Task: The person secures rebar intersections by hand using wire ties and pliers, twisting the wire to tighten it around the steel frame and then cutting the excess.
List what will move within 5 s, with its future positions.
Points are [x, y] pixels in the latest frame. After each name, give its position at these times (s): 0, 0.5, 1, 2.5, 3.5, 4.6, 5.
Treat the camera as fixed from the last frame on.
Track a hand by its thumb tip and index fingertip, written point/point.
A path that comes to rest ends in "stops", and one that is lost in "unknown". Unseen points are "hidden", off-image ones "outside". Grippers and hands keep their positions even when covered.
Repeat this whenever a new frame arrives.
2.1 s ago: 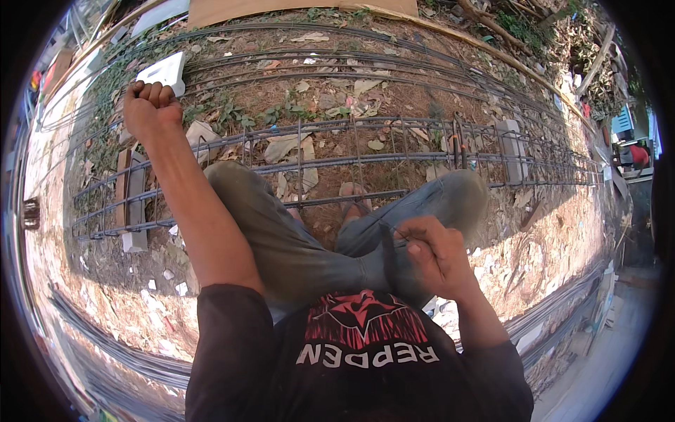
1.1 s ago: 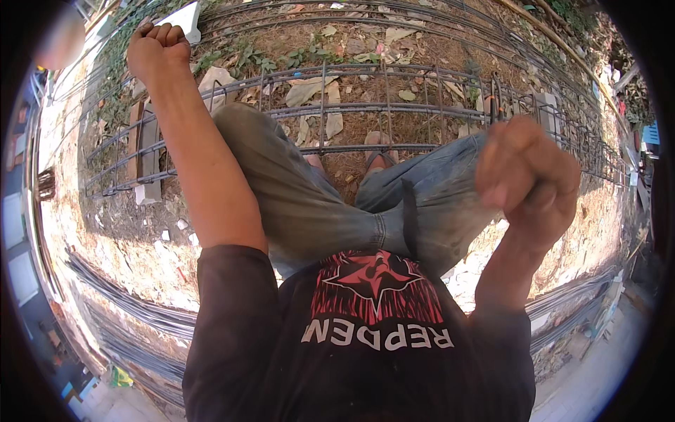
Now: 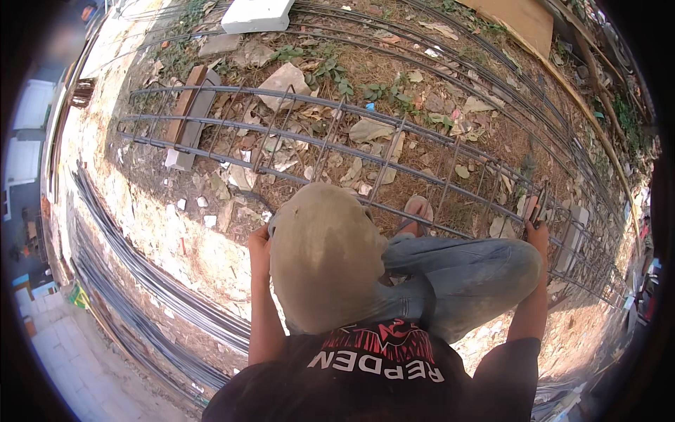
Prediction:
pliers with black and orange handles: [538, 207] [558, 163] [408, 148] [336, 242] hidden hidden hidden
left hand: [277, 221]/[280, 235] [351, 203]/[341, 221] [363, 198]/[348, 217] [261, 265]/[280, 271] [378, 196]/[352, 189] [376, 200]/[356, 195] [373, 198]/[355, 194]
right hand: [531, 220]/[538, 223] [534, 182]/[525, 169] [400, 160]/[400, 167] [380, 241]/[363, 220] [442, 163]/[447, 158] [424, 155]/[425, 149] [416, 145]/[415, 140]

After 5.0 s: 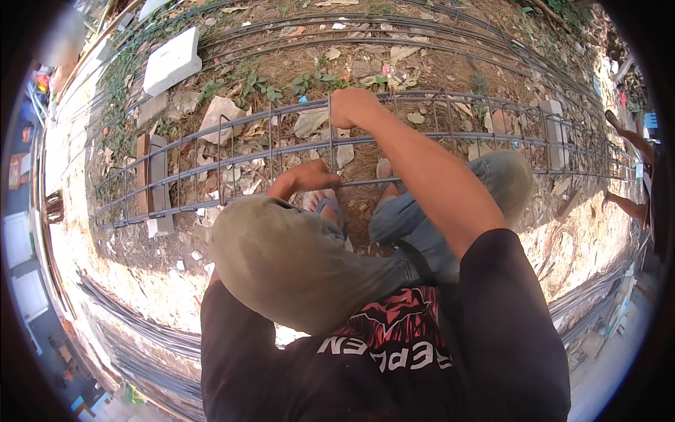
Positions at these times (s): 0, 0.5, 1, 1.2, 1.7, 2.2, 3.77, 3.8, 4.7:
pliers with black and orange handles: hidden [384, 116] [370, 107] [422, 102] [411, 188] [315, 159] [396, 125] [408, 123] hidden
left hand: [339, 180]/[323, 184] [338, 178]/[324, 183] [337, 178]/[320, 184] [336, 180]/[318, 183] [328, 155]/[318, 172] [253, 216]/[275, 227] [227, 243]/[246, 243] [224, 244]/[244, 244] unknown
right hand: [355, 112]/[353, 108] [387, 128]/[391, 129] [366, 117]/[360, 127] [416, 118]/[414, 122] [437, 206]/[438, 178] [342, 150]/[340, 143] [404, 131]/[391, 131] [424, 129]/[407, 127] [516, 141]/[544, 118]

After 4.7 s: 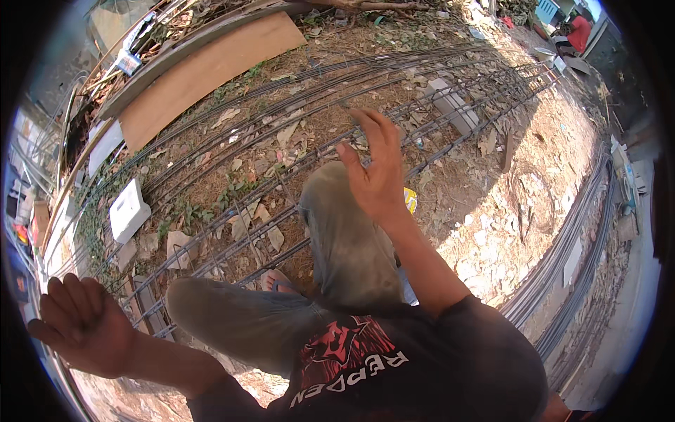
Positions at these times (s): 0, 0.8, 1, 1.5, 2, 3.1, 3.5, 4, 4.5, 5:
thin tie wire: hidden hidden hidden [241, 148] [267, 131] [328, 169] [326, 175] [334, 162] [333, 158] [343, 161]
right hand: [340, 157]/[354, 121] [277, 204]/[280, 196] [284, 221]/[285, 215] [273, 196]/[276, 190] [311, 156]/[302, 148] [337, 181]/[325, 181] [338, 187]/[330, 178] [346, 163]/[342, 149] [346, 168]/[344, 151] [379, 169]/[389, 132]

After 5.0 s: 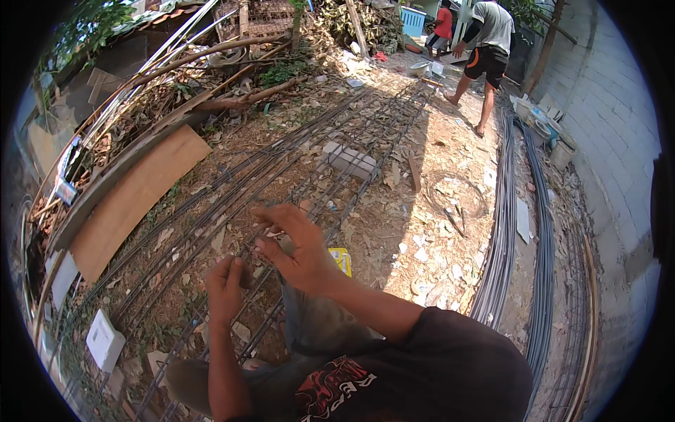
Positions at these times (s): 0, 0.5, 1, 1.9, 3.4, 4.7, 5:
thin tie wire: [248, 248] [218, 251] [216, 250] [196, 272] [143, 318] [161, 282] [173, 276]
left hand: [239, 258]/[248, 274] [215, 251]/[230, 264] [209, 250]/[224, 264] [151, 264]/[167, 272] [109, 323]/[115, 316] [163, 292]/[182, 310] [177, 288]/[193, 292]

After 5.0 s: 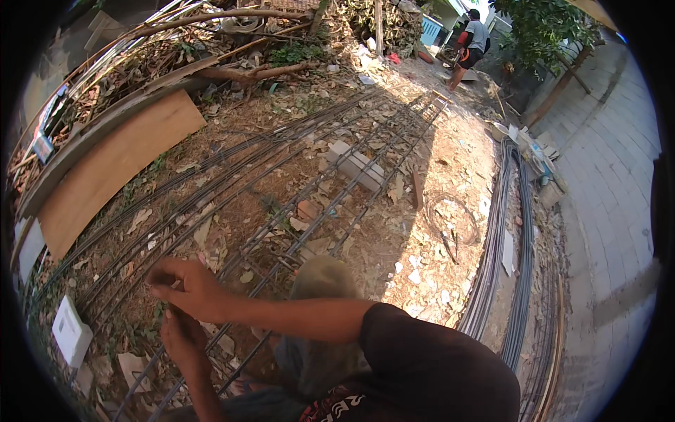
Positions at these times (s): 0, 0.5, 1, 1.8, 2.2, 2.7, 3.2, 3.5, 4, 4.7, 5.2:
thin tie wire: [160, 299] [164, 297] [158, 302] [158, 305] [160, 309] [161, 306] [138, 258] [154, 264] [191, 293] [196, 301] [186, 306]
left hand: [164, 310]/[183, 314] [167, 309]/[174, 307] [162, 313]/[167, 308] [154, 312]/[156, 304] [158, 315]/[162, 308] [161, 308]/[165, 302] [107, 274]/[115, 274] [139, 310]/[136, 316] [192, 335]/[181, 323] [185, 327]/[187, 315] [183, 317]/[178, 309]
right hand: [156, 290]/[150, 278] [160, 278]/[158, 278] [158, 289]/[158, 283] [163, 304]/[161, 295] [166, 308]/[164, 301] [162, 299]/[158, 294] [149, 241]/[143, 239] [172, 227]/[164, 220] [209, 270]/[205, 269] [212, 288]/[207, 288] [200, 308]/[194, 309]

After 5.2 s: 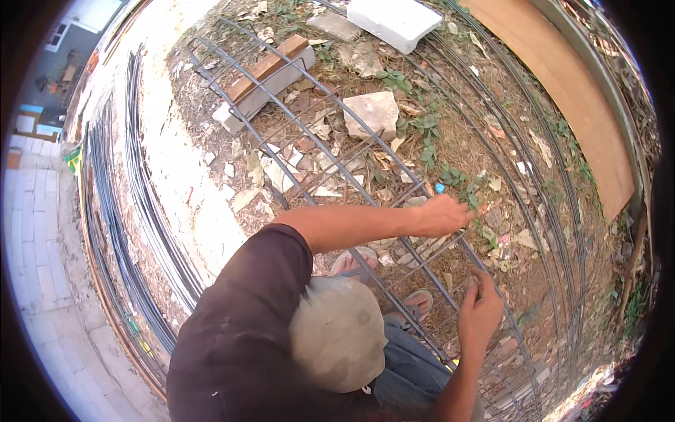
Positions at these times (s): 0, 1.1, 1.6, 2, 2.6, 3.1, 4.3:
thin tie wire: [474, 245] [485, 249] [478, 253] [468, 242] [455, 228] [454, 230] [458, 221]
left hand: [453, 222]/[463, 217] [452, 224]/[454, 220] [451, 227]/[451, 226] [438, 225]/[443, 216] [453, 224]/[435, 222] [448, 226]/[438, 224] [453, 219]/[457, 216]
right hand: [478, 285]/[476, 272] [499, 290]/[500, 279] [491, 286]/[491, 275] [485, 272]/[486, 262] [453, 241]/[458, 238] [452, 242]/[454, 245] [459, 230]/[460, 226]

